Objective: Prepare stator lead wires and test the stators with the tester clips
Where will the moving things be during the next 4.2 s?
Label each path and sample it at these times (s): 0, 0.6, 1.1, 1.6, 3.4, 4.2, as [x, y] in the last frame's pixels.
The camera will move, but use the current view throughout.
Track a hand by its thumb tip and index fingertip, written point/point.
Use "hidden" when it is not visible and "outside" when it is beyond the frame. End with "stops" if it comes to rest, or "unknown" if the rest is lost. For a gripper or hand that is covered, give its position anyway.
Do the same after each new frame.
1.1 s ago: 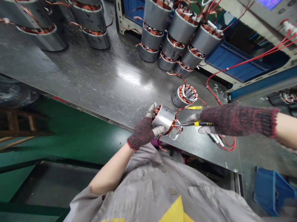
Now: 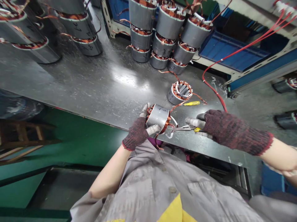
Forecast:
yellow and black needle-nose pliers: [191, 128] [186, 138] [186, 138] [183, 147] [191, 121] [193, 128]
right hand: [203, 131]/[189, 125] [188, 149]/[178, 142] [185, 144]/[182, 129] [189, 148]/[175, 152] [204, 126]/[196, 121] [201, 130]/[194, 125]

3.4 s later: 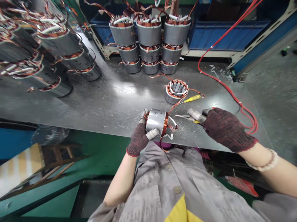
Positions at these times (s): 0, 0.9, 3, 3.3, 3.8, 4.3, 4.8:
grey stator with copper windings and white sleeves: [157, 123] [157, 122] [155, 123] [162, 120] [167, 119] stops
yellow and black needle-nose pliers: [192, 118] [199, 124] hidden [205, 117] stops
right hand: [206, 120]/[198, 116] [207, 125]/[199, 121] [171, 119]/[165, 120] [182, 123]/[186, 114] [182, 120]/[183, 120] [176, 118]/[177, 116] [175, 120]/[174, 117]

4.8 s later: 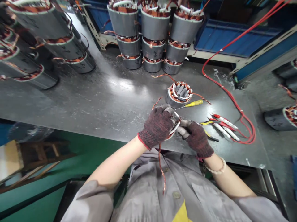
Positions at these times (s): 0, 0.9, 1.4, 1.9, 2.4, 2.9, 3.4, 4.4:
grey stator with copper windings and white sleeves: [170, 125] [171, 126] [168, 128] [166, 128] [164, 127] [163, 124] [163, 123] [167, 113]
yellow and black needle-nose pliers: [205, 126] [205, 126] [205, 126] [205, 126] [201, 131] [199, 134] [188, 145] hidden
left hand: [175, 123]/[172, 120] [179, 122]/[179, 118] [169, 121]/[168, 122] [165, 119]/[165, 120] [166, 144]/[167, 131] [172, 140]/[180, 123] [174, 139]/[176, 113] [175, 129]/[171, 113]
right hand: [178, 128]/[176, 124] [178, 124]/[175, 118] [177, 131]/[175, 125] [175, 129]/[176, 124] [192, 138]/[196, 123] [193, 135]/[192, 124] [191, 162]/[188, 135] [214, 109]/[204, 103]

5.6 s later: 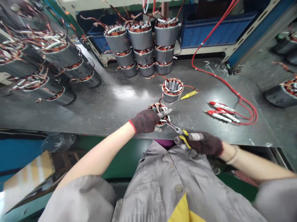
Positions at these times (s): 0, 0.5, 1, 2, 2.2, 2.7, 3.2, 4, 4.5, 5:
grey stator with copper windings and white sleeves: [159, 115] [160, 114] [158, 116] [144, 116] [144, 117] [144, 117] [144, 117] [131, 122] [139, 120] [142, 117]
yellow and black needle-nose pliers: [182, 133] [202, 128] [181, 107] [172, 129] [170, 134] [169, 128] [172, 133] [179, 113] stops
left hand: [159, 129]/[169, 112] [161, 122]/[152, 98] [167, 125]/[158, 101] [144, 103]/[145, 101] [147, 98]/[144, 103] [147, 100]/[143, 105] [147, 101]/[144, 103] [114, 121]/[113, 116] [145, 127]/[137, 116] [143, 132]/[146, 124]
right hand: [187, 137]/[178, 145] [205, 137]/[192, 132] [174, 114]/[174, 107] unknown

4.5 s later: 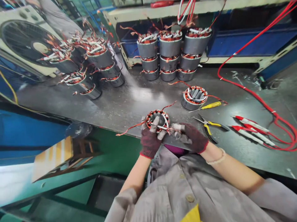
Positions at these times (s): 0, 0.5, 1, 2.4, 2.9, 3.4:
grey stator with copper windings and white sleeves: [158, 124] [162, 122] [163, 122] [161, 116] stops
yellow and black needle-nose pliers: [207, 124] [207, 124] [207, 124] [185, 145] [176, 143] [179, 142]
left hand: [163, 132]/[156, 119] [162, 137]/[165, 129] [149, 127]/[151, 120] [153, 118]/[156, 104] [157, 117]/[155, 105] [155, 114]/[156, 102]
right hand: [171, 126]/[171, 133] [184, 127]/[176, 123] [178, 124]/[178, 129] [170, 146]/[168, 142] [159, 143]/[160, 139] [160, 144]/[163, 142]

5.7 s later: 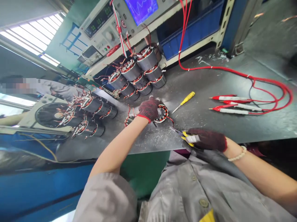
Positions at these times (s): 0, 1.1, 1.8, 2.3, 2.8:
grey stator with copper windings and white sleeves: [160, 113] [158, 119] stops
left hand: [155, 109]/[157, 103] [153, 125]/[149, 105] [153, 122]/[151, 105] [154, 123]/[149, 106] [155, 123]/[148, 106]

